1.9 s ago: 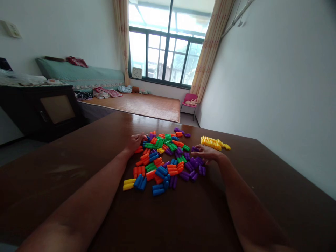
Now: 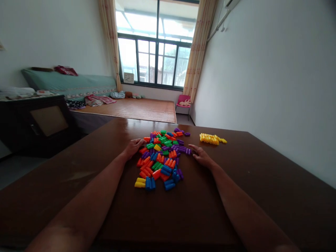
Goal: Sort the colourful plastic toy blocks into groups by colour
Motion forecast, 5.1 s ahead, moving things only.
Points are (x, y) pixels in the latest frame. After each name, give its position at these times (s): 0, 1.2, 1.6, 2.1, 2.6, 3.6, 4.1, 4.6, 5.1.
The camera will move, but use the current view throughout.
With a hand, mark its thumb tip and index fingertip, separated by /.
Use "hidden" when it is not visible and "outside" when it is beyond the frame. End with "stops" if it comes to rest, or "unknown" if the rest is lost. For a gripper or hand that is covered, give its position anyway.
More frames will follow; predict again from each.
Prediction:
orange block: (170, 163) (170, 163) (172, 160) (206, 149) stops
orange block: hidden hidden hidden hidden hidden (177, 140) (166, 149) (211, 144) (207, 145)
left hand: (145, 140)/(146, 143) (147, 142)/(148, 145) (147, 142)/(148, 146) (147, 142)/(147, 145) (147, 142)/(147, 145) (146, 142)/(147, 145) (162, 151)/(166, 146) (150, 145)/(155, 144) (148, 144)/(150, 145)
right hand: (193, 155)/(188, 145) (181, 154)/(180, 150) (170, 165)/(169, 157) (208, 146)/(207, 145) (201, 147)/(203, 143) (181, 141)/(183, 137) (172, 151)/(171, 145) (209, 142)/(213, 143) (209, 141)/(211, 145)

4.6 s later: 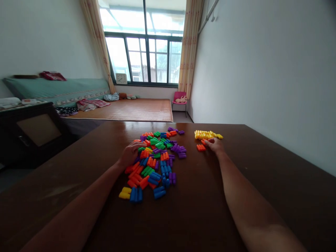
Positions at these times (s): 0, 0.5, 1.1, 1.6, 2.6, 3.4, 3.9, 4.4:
orange block: (206, 142) (202, 144) (201, 144) stops
orange block: (165, 156) (165, 156) (165, 156) (165, 156) (165, 156) (164, 157) (194, 141) (200, 146)
right hand: (205, 140)/(208, 141) (204, 139)/(207, 142) (198, 154)/(196, 150) (199, 142)/(202, 143) (198, 148)/(206, 151) (165, 161)/(164, 154) (194, 141)/(196, 140) (201, 148)/(206, 148)

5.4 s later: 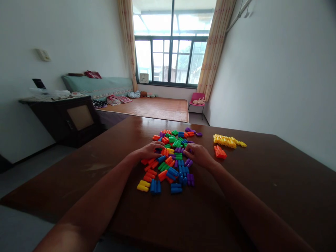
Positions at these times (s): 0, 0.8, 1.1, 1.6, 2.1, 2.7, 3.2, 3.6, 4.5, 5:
orange block: (165, 152) (190, 145) (205, 172) (205, 172) (211, 186) (213, 192) (193, 151) (193, 157) (199, 147) (217, 147)
left hand: (163, 157)/(166, 149) (172, 149)/(174, 139) (166, 144)/(169, 142) (161, 142)/(163, 141) (158, 142)/(159, 141) stops
right hand: (185, 152)/(188, 153) (195, 142)/(196, 139) (211, 144)/(211, 143) (207, 180)/(204, 173) (208, 187)/(203, 179) (217, 194)/(208, 182) (198, 150)/(194, 149) (192, 153)/(192, 151) (202, 149)/(201, 143) (221, 147)/(216, 142)

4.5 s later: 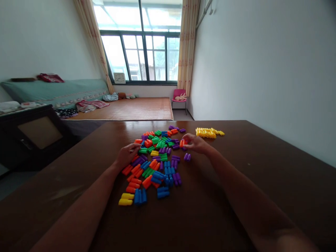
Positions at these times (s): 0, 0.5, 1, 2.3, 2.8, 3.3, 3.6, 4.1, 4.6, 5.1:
orange block: (183, 143) (200, 140) stops
orange block: (149, 143) (149, 143) (149, 143) (142, 149) (182, 131) (208, 140) (207, 141) (206, 141) stops
orange block: hidden hidden hidden hidden hidden (149, 144) (149, 144) (147, 146) (146, 149) (163, 148)
left hand: (141, 148)/(141, 146) (141, 148)/(142, 146) (141, 148)/(142, 146) (146, 154)/(144, 148) (148, 146)/(148, 142) (133, 144)/(134, 144) (134, 145)/(134, 144) (147, 150)/(149, 142) (146, 153)/(150, 147) (158, 156)/(161, 143)
right hand: (186, 146)/(184, 140) (203, 140)/(198, 136) (200, 141)/(198, 137) (169, 152)/(164, 147) (186, 139)/(184, 131) (209, 144)/(207, 139) (211, 143)/(209, 136) (207, 136)/(203, 130) (189, 138)/(185, 135) (168, 147)/(168, 144)

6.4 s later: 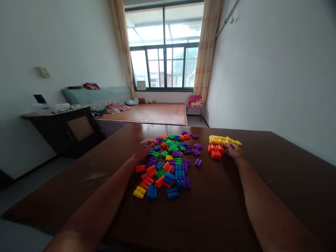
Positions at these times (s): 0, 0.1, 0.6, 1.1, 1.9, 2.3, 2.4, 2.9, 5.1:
orange block: (163, 145) (163, 145) (164, 146) (189, 146) (227, 152) stops
orange block: (182, 139) (182, 139) (182, 139) (182, 139) (182, 139) (182, 139) (182, 139) (183, 137) (228, 151)
left hand: (154, 144)/(156, 143) (156, 144)/(159, 143) (165, 149)/(166, 145) (188, 151)/(190, 141) (147, 148)/(147, 146) (170, 139)/(172, 136) (177, 138)/(178, 135) (182, 139)/(184, 136) (173, 133)/(174, 132)
right hand: (226, 145)/(224, 145) (229, 144)/(227, 144) (230, 142)/(228, 139) (191, 144)/(189, 141) (230, 149)/(229, 148) (234, 146)/(231, 143) (234, 146)/(231, 143) (236, 147)/(233, 143) (239, 142)/(233, 142)

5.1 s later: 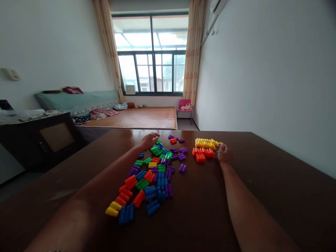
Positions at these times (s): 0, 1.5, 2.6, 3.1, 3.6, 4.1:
orange block: (173, 141) (220, 154) (218, 156) (218, 156) (218, 156) hidden
orange block: (149, 143) (149, 143) (150, 143) (155, 145) (178, 148) (219, 152)
left hand: (158, 139)/(160, 138) (134, 153)/(134, 150) (150, 144)/(149, 143) (158, 150)/(160, 143) (175, 151)/(175, 144) (130, 151)/(131, 149)
right hand: (223, 144)/(218, 145) (222, 153)/(221, 154) (227, 150)/(225, 145) (212, 141)/(210, 137) (180, 150)/(178, 144) (216, 151)/(220, 154)

